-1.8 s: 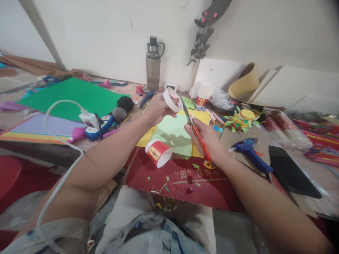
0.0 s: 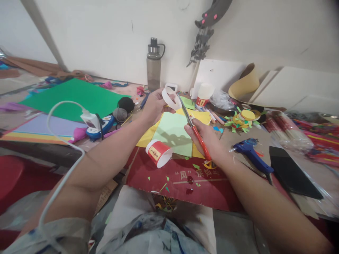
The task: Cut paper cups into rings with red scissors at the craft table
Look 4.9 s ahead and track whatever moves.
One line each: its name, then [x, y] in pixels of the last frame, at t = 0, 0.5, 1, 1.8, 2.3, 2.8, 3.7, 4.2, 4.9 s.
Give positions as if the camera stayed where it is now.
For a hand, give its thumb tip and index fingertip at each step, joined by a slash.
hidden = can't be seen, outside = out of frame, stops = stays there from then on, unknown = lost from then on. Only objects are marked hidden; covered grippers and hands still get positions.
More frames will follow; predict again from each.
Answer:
left hand: [179, 94]/[174, 97] [182, 99]/[177, 101] [182, 98]/[177, 101] [185, 101]/[178, 103] [182, 97]/[177, 100] [186, 101]/[177, 103] [181, 96]/[175, 99] [183, 101]/[178, 103] [180, 97]/[174, 99]

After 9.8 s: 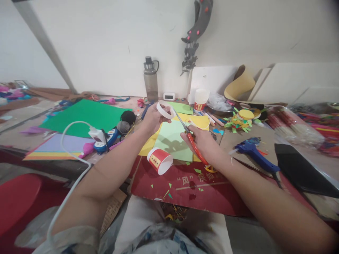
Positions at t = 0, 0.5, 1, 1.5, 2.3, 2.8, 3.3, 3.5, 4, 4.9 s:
white paper ring: [165, 111] [164, 109] [165, 111] [164, 112] [163, 111] [166, 113] [164, 114] [166, 114] [163, 124] [163, 124]
red-handled scissors: [190, 136] [194, 134] [192, 125] [197, 116] [205, 83] [195, 81] [165, 96] [155, 102] [169, 113] [197, 110]
left hand: [172, 106]/[169, 109] [173, 106]/[168, 110] [176, 109]/[171, 113] [175, 111]/[172, 114] [173, 110]/[171, 112] [171, 111]/[168, 107] [167, 112]/[167, 112] [163, 116]/[163, 116] [160, 121]/[160, 121] [158, 111]/[159, 113]
right hand: [181, 134]/[187, 137] [181, 134]/[186, 137] [182, 134]/[186, 137] [180, 134]/[185, 138] [193, 134]/[197, 132] [192, 133]/[194, 129] [187, 135]/[185, 133] [193, 131]/[194, 129] [202, 139]/[200, 128] [213, 124]/[214, 118]

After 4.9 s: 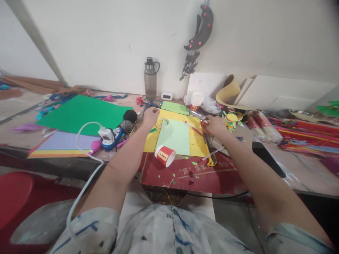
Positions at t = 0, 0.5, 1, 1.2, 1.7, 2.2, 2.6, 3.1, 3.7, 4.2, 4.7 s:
red-handled scissors: [202, 120] [197, 122] [197, 122] [197, 122] [197, 122] [197, 122] [197, 122] [197, 122] [190, 124] stops
thin curled white paper strip: hidden [187, 121] [187, 121] [187, 121] [185, 121] [184, 107] [187, 100] hidden hidden hidden hidden
right hand: [206, 125]/[207, 119] [191, 126]/[192, 124] [192, 124]/[191, 126] [192, 124]/[191, 126] [189, 121]/[191, 124] [189, 110]/[187, 110] [200, 91]/[198, 92] [202, 137]/[203, 138] [196, 129]/[196, 130] [186, 132]/[185, 135] [184, 166]/[182, 167]

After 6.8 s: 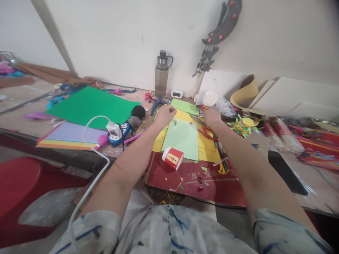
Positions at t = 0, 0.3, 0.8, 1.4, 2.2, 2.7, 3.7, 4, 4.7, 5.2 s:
red-handled scissors: [203, 127] [203, 127] [203, 127] [203, 127] [203, 127] [203, 127] [215, 123] [215, 125] [216, 131] [217, 131]
red paper cup with rim cut off: [173, 158] [173, 158] [173, 158] [173, 158] [173, 158] [199, 126] [187, 110] [182, 106] [186, 109] [192, 113]
left hand: [174, 111]/[176, 113] [175, 112]/[176, 114] [174, 112]/[175, 114] [174, 112]/[175, 114] [176, 114]/[177, 116] [196, 133]/[201, 117] [181, 107]/[180, 103] [185, 112]/[175, 94] [183, 114]/[176, 100] [189, 118]/[182, 104]

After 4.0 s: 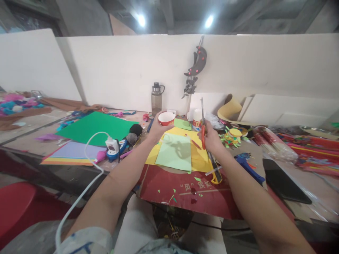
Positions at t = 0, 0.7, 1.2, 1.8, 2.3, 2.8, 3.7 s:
red-handled scissors: [198, 134] [191, 136] [191, 136] [194, 134] [192, 135] stops
red paper cup with rim cut off: [166, 119] [171, 123] [175, 125] [175, 122] [174, 123] [174, 124] [175, 126]
left hand: [175, 126]/[166, 112] [175, 129]/[168, 117] [180, 132]/[173, 120] [173, 120]/[172, 117] [168, 114]/[175, 121] unknown

